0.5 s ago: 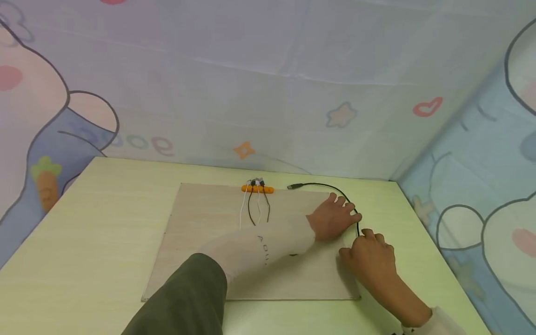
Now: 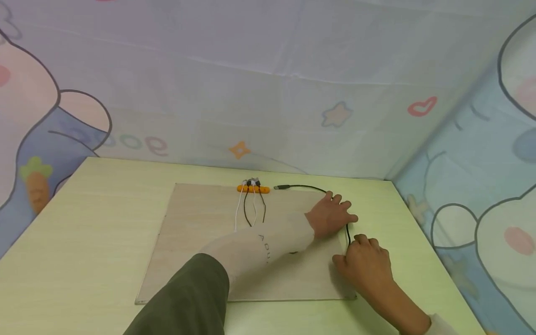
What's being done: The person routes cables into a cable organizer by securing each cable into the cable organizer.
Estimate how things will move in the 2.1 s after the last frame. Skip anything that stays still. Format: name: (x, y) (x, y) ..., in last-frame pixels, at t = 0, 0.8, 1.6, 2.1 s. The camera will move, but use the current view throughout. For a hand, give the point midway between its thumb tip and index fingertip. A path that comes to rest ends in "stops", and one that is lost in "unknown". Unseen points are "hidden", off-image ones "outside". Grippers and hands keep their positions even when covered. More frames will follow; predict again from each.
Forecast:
black USB cable: (340, 205) (334, 210) (339, 203) (328, 196)
left hand: (340, 217) (330, 205) (334, 199) (321, 192)

